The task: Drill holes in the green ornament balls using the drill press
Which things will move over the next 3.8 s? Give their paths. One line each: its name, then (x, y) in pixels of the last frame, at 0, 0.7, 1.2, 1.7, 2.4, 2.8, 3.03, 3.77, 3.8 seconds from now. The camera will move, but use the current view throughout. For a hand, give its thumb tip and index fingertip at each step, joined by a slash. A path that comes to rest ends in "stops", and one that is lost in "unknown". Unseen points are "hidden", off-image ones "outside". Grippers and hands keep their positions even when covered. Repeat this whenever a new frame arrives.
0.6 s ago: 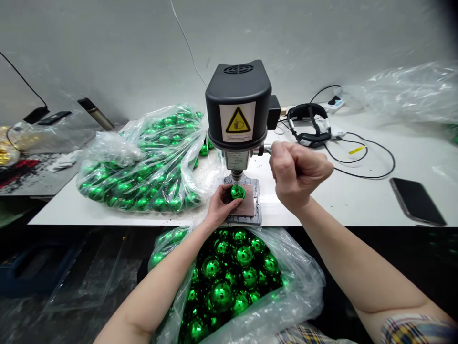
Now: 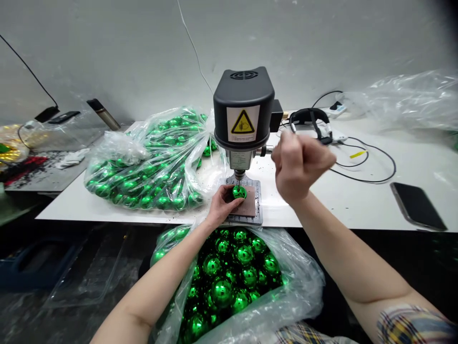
green ornament ball: (207, 151) (207, 151) (206, 150) (213, 162) (228, 189) (239, 192) stops
left hand: (244, 200)/(235, 188) (244, 231)/(248, 225) (209, 161)/(211, 157) unknown
right hand: (281, 139)/(290, 170) (281, 86)/(287, 117) (279, 89)/(289, 123) (279, 87)/(288, 123) (283, 81)/(291, 120) (282, 80)/(293, 124) (282, 80)/(294, 125) (277, 151)/(293, 181) (275, 154)/(293, 183)

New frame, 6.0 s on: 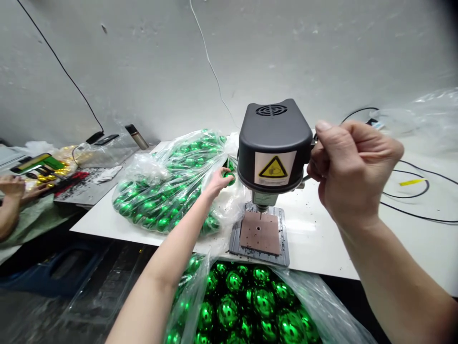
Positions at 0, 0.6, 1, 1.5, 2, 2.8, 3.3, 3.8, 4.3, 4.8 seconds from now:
drill press feed lever: (306, 178) (312, 186) (317, 187) (318, 188) (320, 188) (309, 199) (309, 200) (315, 185) (312, 181) (311, 182)
green ornament ball: (228, 176) (253, 277) (259, 230) (267, 232) (268, 233) (266, 233) (265, 234) (258, 241) hidden hidden
left hand: (236, 175)/(231, 170) (247, 258)/(239, 239) (259, 227)/(249, 212) (265, 233)/(257, 213) (267, 234)/(258, 214) (269, 233)/(257, 217) (269, 233)/(257, 217) (263, 233)/(249, 222) outside/(282, 317) (221, 200)/(222, 198)
right hand: (316, 127)/(330, 167) (322, 123)/(341, 163) (329, 117)/(341, 160) (329, 116)/(344, 161) (333, 116)/(347, 165) (323, 197)/(341, 231) (306, 218)/(334, 249) (318, 134)/(340, 165) (314, 122)/(332, 155) (319, 123)/(337, 161)

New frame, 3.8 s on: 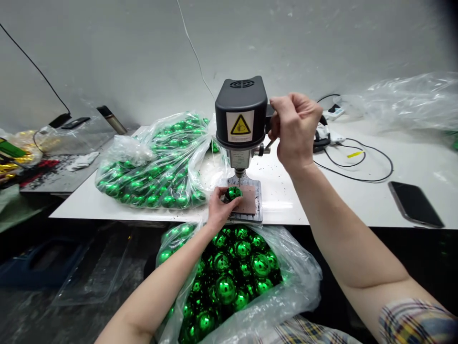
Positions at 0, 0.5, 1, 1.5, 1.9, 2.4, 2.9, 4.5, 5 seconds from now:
drill press feed lever: (270, 143) (270, 142) (268, 141) (269, 143) (270, 143) (270, 144) (271, 144) (268, 148) (266, 152)
green ornament ball: hidden hidden hidden hidden (209, 170) (222, 182) (229, 184) (241, 193) (241, 193)
left hand: (240, 197)/(229, 191) (251, 263)/(252, 249) (206, 178)/(206, 177) (208, 178)/(207, 173) (214, 168)/(209, 162) (224, 180)/(222, 175) (234, 187)/(228, 177) (245, 200)/(237, 185) unknown
right hand: (272, 103)/(284, 125) (269, 95)/(282, 120) (271, 94)/(283, 123) (274, 92)/(284, 123) (275, 96)/(286, 124) (275, 95)/(286, 124) (273, 89)/(287, 125) (276, 95)/(280, 135) (271, 153)/(279, 182)

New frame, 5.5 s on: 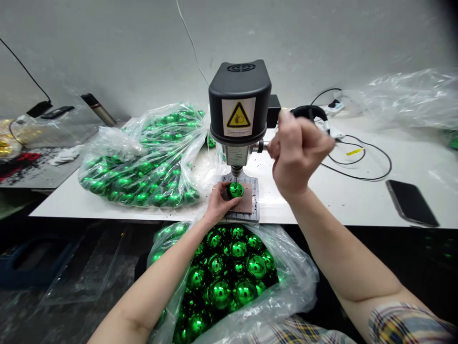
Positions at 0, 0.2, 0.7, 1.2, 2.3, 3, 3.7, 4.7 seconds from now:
drill press feed lever: (267, 145) (271, 140) (271, 140) (268, 138) (270, 139) (272, 137) (272, 135) (267, 152)
green ornament ball: (236, 190) (228, 200) (235, 276) (230, 270) stops
green ornament ball: hidden hidden hidden hidden (203, 177) (229, 184) (236, 191) (236, 191)
left hand: (242, 198)/(233, 185) (236, 209)/(227, 196) (255, 313)/(250, 264) (203, 166)/(204, 164) (202, 171)/(203, 174) (233, 189)/(227, 179) (241, 198)/(234, 184) (242, 198)/(233, 185)
right hand: (280, 119)/(287, 159) (277, 73)/(288, 109) (279, 84)/(285, 112) (277, 85)/(285, 117) (278, 83)/(285, 118) (276, 73)/(290, 105) (276, 69)/(288, 98) (266, 166)/(285, 190)

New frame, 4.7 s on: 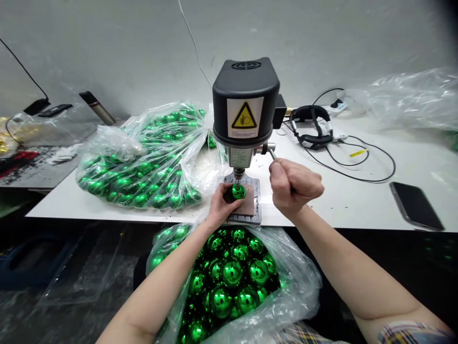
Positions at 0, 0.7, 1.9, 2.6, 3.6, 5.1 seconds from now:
drill press feed lever: (273, 154) (277, 140) (273, 139) (278, 139) (281, 139) (279, 136)
green ornament ball: (238, 192) (219, 280) hidden hidden hidden hidden
green ornament ball: hidden hidden hidden (207, 176) (221, 190) (237, 192)
left hand: (244, 200)/(235, 187) (219, 301)/(222, 265) (205, 163)/(202, 164) (201, 166)/(208, 172) (224, 192)/(219, 181) (244, 200)/(239, 183)
right hand: (272, 169)/(292, 194) (285, 76)/(295, 105) (287, 78)/(295, 115) (288, 68)/(296, 114) (292, 58)/(299, 113) (294, 45)/(300, 100)

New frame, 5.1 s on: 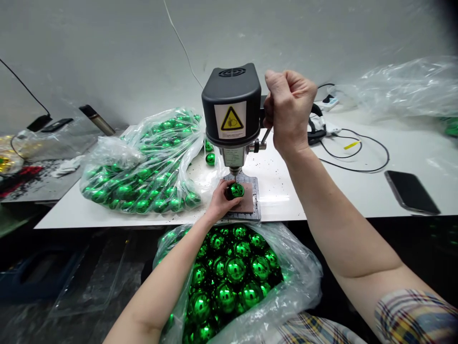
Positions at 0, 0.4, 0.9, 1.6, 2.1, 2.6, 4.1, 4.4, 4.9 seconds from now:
drill press feed lever: (266, 135) (262, 146) (264, 152) (265, 142) (263, 142) (261, 138) (268, 138) (267, 138) (265, 144)
green ornament ball: (235, 191) (236, 191) (236, 191) (218, 283) hidden hidden hidden hidden hidden
green ornament ball: (210, 159) (210, 159) (210, 159) (210, 159) (210, 159) hidden (236, 190) stops
left hand: (243, 198)/(237, 183) (243, 198)/(236, 182) (243, 198)/(236, 182) (221, 301)/(221, 263) (211, 229)/(210, 225) unknown
right hand: (269, 55)/(282, 101) (267, 98)/(282, 137) (264, 164)/(283, 185) (268, 85)/(279, 113) (269, 87)/(277, 119) (266, 87)/(278, 123) (271, 63)/(282, 111) (267, 70)/(283, 114) (267, 99)/(282, 137)

